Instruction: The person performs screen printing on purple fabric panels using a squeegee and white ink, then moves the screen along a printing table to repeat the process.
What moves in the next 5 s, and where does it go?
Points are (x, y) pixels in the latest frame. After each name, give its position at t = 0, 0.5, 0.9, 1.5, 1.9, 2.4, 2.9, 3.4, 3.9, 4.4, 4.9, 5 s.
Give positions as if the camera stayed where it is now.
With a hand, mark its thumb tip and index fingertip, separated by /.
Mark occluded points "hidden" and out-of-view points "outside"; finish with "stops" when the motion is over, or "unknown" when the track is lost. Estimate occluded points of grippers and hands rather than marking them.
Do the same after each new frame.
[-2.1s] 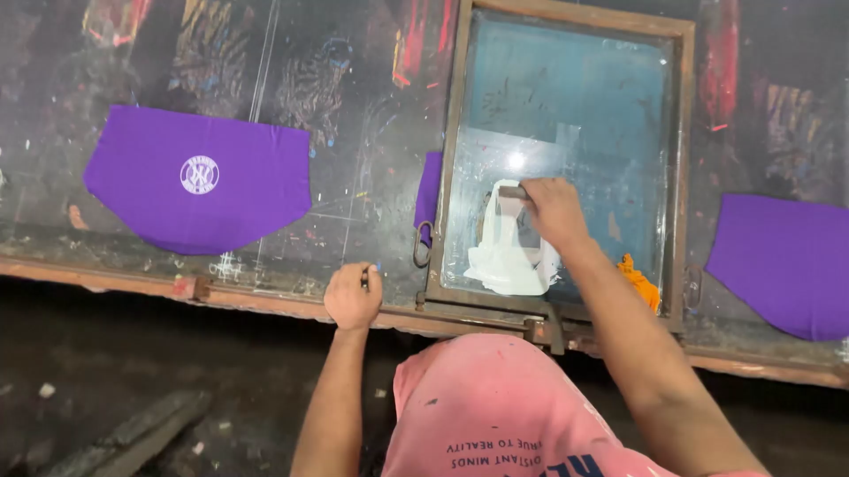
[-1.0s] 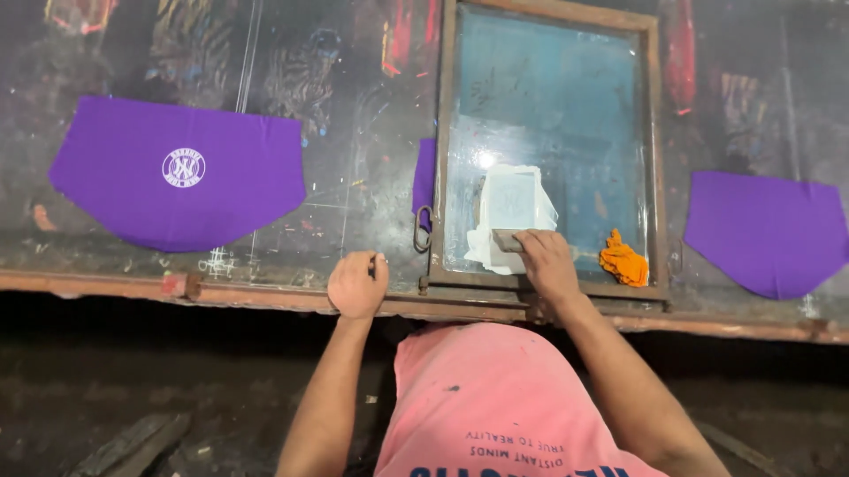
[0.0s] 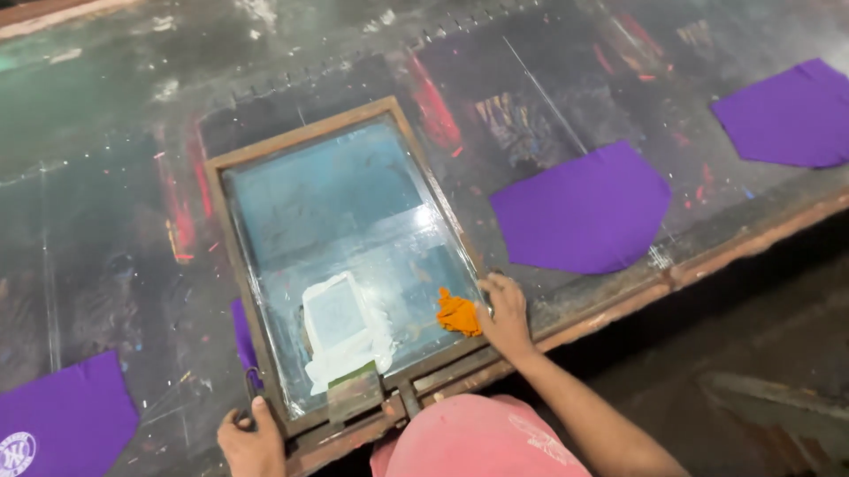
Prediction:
wooden screen printing frame with blue mesh: (348, 262) (366, 286) (360, 290) (369, 248) (378, 249) (374, 250) (380, 259) (375, 242) stops
small wooden squeegee: (356, 394) (356, 394) (356, 394) (356, 394) (356, 394) (356, 394) (356, 394) (356, 394) (348, 370) (369, 363) (339, 286) (358, 313)
crumpled orange rag: (459, 313) (459, 313) (467, 330) (485, 316) (485, 319) (484, 314) (478, 301) stops
left hand: (264, 404)/(236, 417) (282, 403)/(261, 413) (258, 403)/(257, 413) (275, 401)/(278, 408) (286, 401)/(286, 409) (286, 392)/(282, 400) (289, 389)/(283, 399) (272, 420)/(238, 413) (275, 412)/(244, 402) (289, 405)/(268, 399) (268, 405)/(251, 401) (269, 405)/(255, 402)
right hand: (481, 309)/(484, 288) (491, 291)/(501, 275) (491, 277)/(487, 280) (519, 268)/(516, 263) (526, 280)/(517, 276) (520, 278)/(510, 274) (510, 277)/(505, 272) (434, 373)/(436, 354) (396, 353)/(390, 339) (415, 359)/(404, 344) (377, 288)/(366, 281) (394, 314)/(381, 306)

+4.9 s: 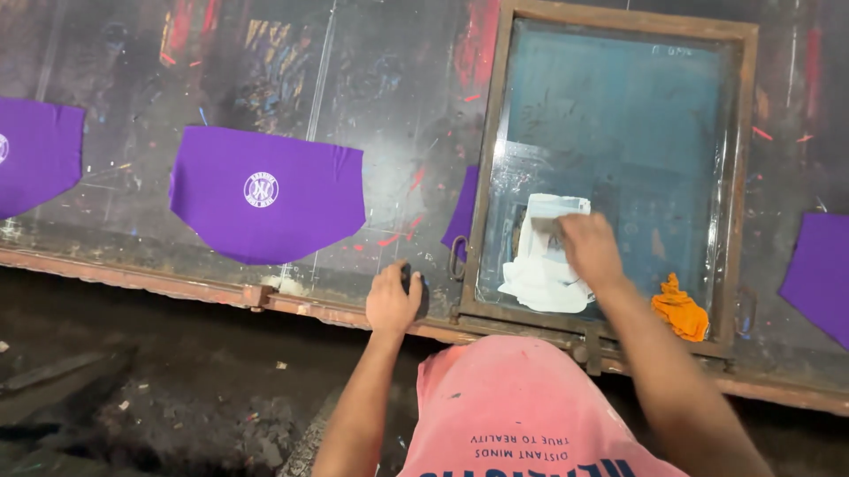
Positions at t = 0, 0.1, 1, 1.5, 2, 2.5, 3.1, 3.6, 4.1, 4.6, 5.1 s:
wooden screen printing frame with blue mesh: (610, 178) (610, 178) (610, 178) (610, 178) (610, 178) (588, 203) (599, 214) (615, 169) (607, 186) (622, 191) (622, 191)
small wooden squeegee: (552, 225) (556, 264) (542, 284) (550, 318) (556, 341) (556, 341) (556, 341) (556, 341) (556, 341) (556, 341) (543, 308)
crumpled orange rag: (679, 311) (679, 311) (679, 311) (679, 311) (679, 311) (679, 311) (683, 331) (683, 323) (685, 319) (700, 328) (700, 328)
left hand: (417, 275)/(405, 262) (418, 275)/(407, 264) (426, 280)/(413, 267) (420, 273)/(400, 256) (405, 272)/(389, 267) (427, 260)/(415, 262) (413, 264)/(409, 267) (436, 262)/(428, 264) (440, 262)/(431, 265) (423, 284)/(395, 265) (419, 283)/(400, 263)
right hand: (566, 235)/(560, 221) (569, 271)/(561, 256) (567, 294)/(559, 277) (548, 333)/(550, 304) (676, 334)/(700, 314) (695, 287)/(709, 278) (738, 300)/(731, 291) (753, 302)/(746, 295) (746, 306)/(739, 293) (704, 315)/(739, 312) (542, 314)/(550, 296)

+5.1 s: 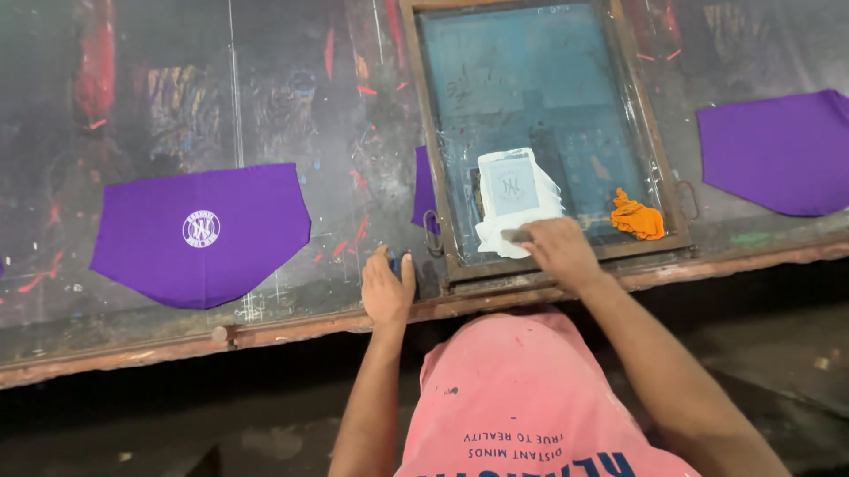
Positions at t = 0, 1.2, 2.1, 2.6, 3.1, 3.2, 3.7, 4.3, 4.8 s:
wooden screen printing frame with blue mesh: (539, 130) (539, 130) (539, 130) (539, 130) (539, 130) (539, 130) (522, 140) (544, 92) (560, 118)
small wooden squeegee: (525, 236) (542, 215) (536, 212) (542, 254) stops
crumpled orange rag: (637, 219) (637, 219) (637, 219) (637, 219) (637, 219) (637, 219) (637, 219) (661, 201) (664, 212)
left hand: (408, 257)/(386, 245) (405, 256)/(392, 252) (411, 247)/(396, 245) (430, 245)/(401, 231) (424, 256)/(394, 256) (426, 257)/(396, 253) (403, 247)/(393, 257) (423, 218)/(415, 226) (448, 226)/(435, 232)
right hand: (525, 248)/(526, 229) (549, 224)/(537, 211) (548, 222)/(535, 208) (541, 278)/(540, 251) (659, 215)/(676, 189) (671, 208)/(696, 180) (648, 196)/(650, 190) (693, 174)/(691, 172) (697, 195)/(688, 192)

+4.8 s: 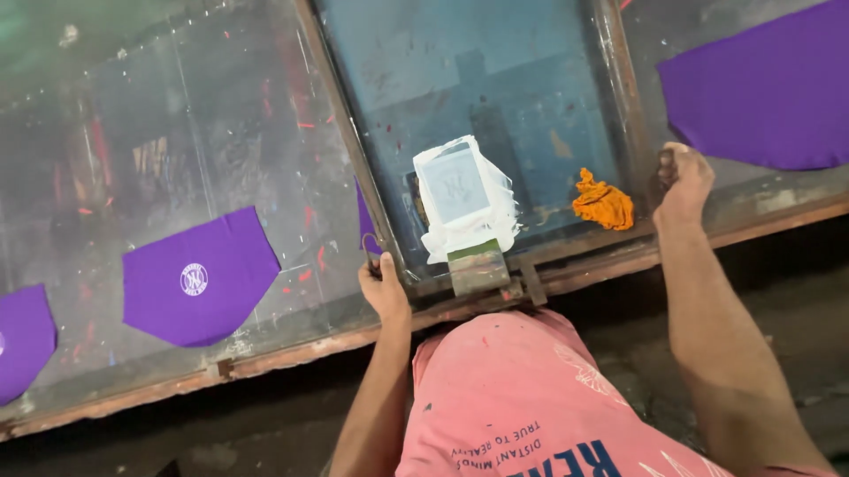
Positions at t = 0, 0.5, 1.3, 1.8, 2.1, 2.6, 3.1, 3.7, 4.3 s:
wooden screen printing frame with blue mesh: (471, 117) (478, 127) (451, 119) stops
small wooden squeegee: (478, 269) (478, 269) (458, 257) (456, 251) (438, 186) (453, 206) (443, 231) (432, 278) (463, 301)
left hand: (385, 257)/(380, 262) (389, 257)/(385, 260) (398, 417)/(399, 412) (388, 407)/(391, 400) (402, 413)/(409, 424) (425, 472)/(432, 458) (425, 466)/(429, 456) (384, 316)/(383, 304) (368, 280)/(339, 277)
right hand: (681, 151)/(668, 149) (667, 132)/(666, 127) (467, 269)/(458, 250) (475, 263)/(460, 246) (454, 185)/(441, 176) (474, 206)/(461, 197) (475, 228)/(459, 214) (479, 280)/(468, 256) (589, 200)/(590, 179)

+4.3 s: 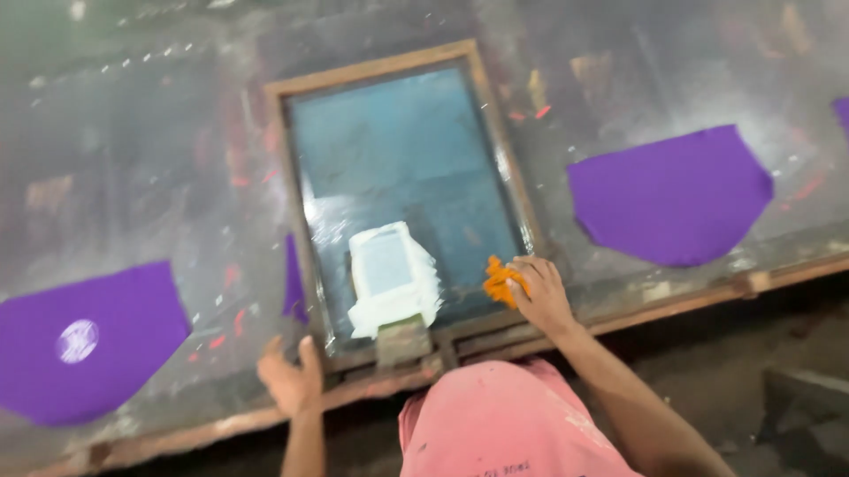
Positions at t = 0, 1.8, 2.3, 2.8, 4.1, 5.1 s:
wooden screen printing frame with blue mesh: (406, 207) (440, 186) (421, 207) (443, 200) (431, 172) (431, 172)
small wooden squeegee: (403, 341) (403, 341) (403, 341) (403, 341) (416, 306) (413, 219)
crumpled orange rag: (501, 282) (538, 297) (520, 308) (540, 262) stops
left hand: (307, 341)/(276, 338) (335, 330)/(324, 333) (332, 331)/(320, 336) (339, 314)/(327, 318) (331, 327)/(308, 322) (329, 322)/(308, 320)

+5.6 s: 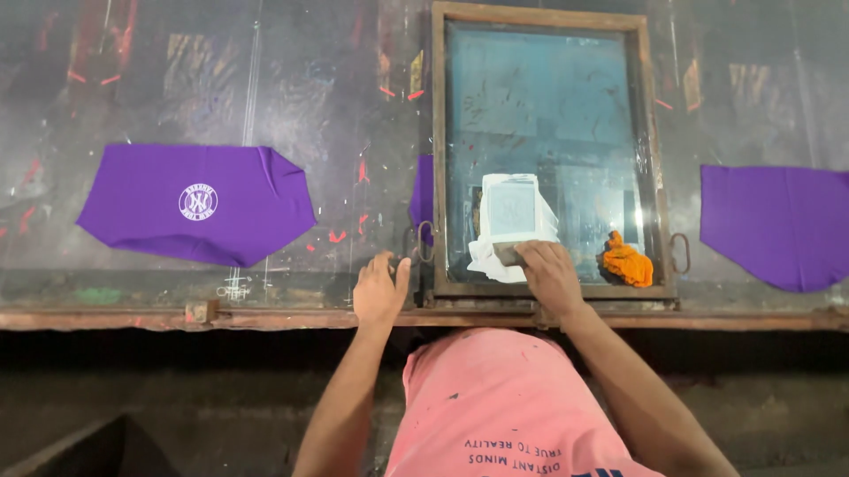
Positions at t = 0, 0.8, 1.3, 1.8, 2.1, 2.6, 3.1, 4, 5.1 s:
wooden screen printing frame with blue mesh: (547, 154) (547, 154) (524, 189) (530, 190) (529, 159) (536, 162) (526, 173) (554, 172) (554, 172)
small wooden squeegee: (516, 252) (543, 308) (543, 308) (543, 308) (543, 308) (543, 308) (543, 308) (533, 298) (523, 188)
crumpled orange rag: (626, 262) (626, 262) (626, 262) (624, 290) (631, 282) (626, 291) (614, 286) (630, 281) (630, 281)
left hand: (407, 262)/(391, 255) (382, 267)/(361, 264) (399, 270)/(377, 268) (392, 249)/(385, 258) (399, 249)/(391, 254) (420, 260)/(408, 261) (422, 261)/(407, 265) (409, 275)/(388, 260) (403, 269)/(391, 263)
right hand: (528, 265)/(519, 248) (610, 292)/(618, 274) (641, 265)/(662, 252) (671, 262)/(661, 259) (684, 260)/(679, 254) (688, 274)/(678, 268) (678, 268)/(673, 262) (518, 311)/(519, 287) (530, 204)/(523, 192)

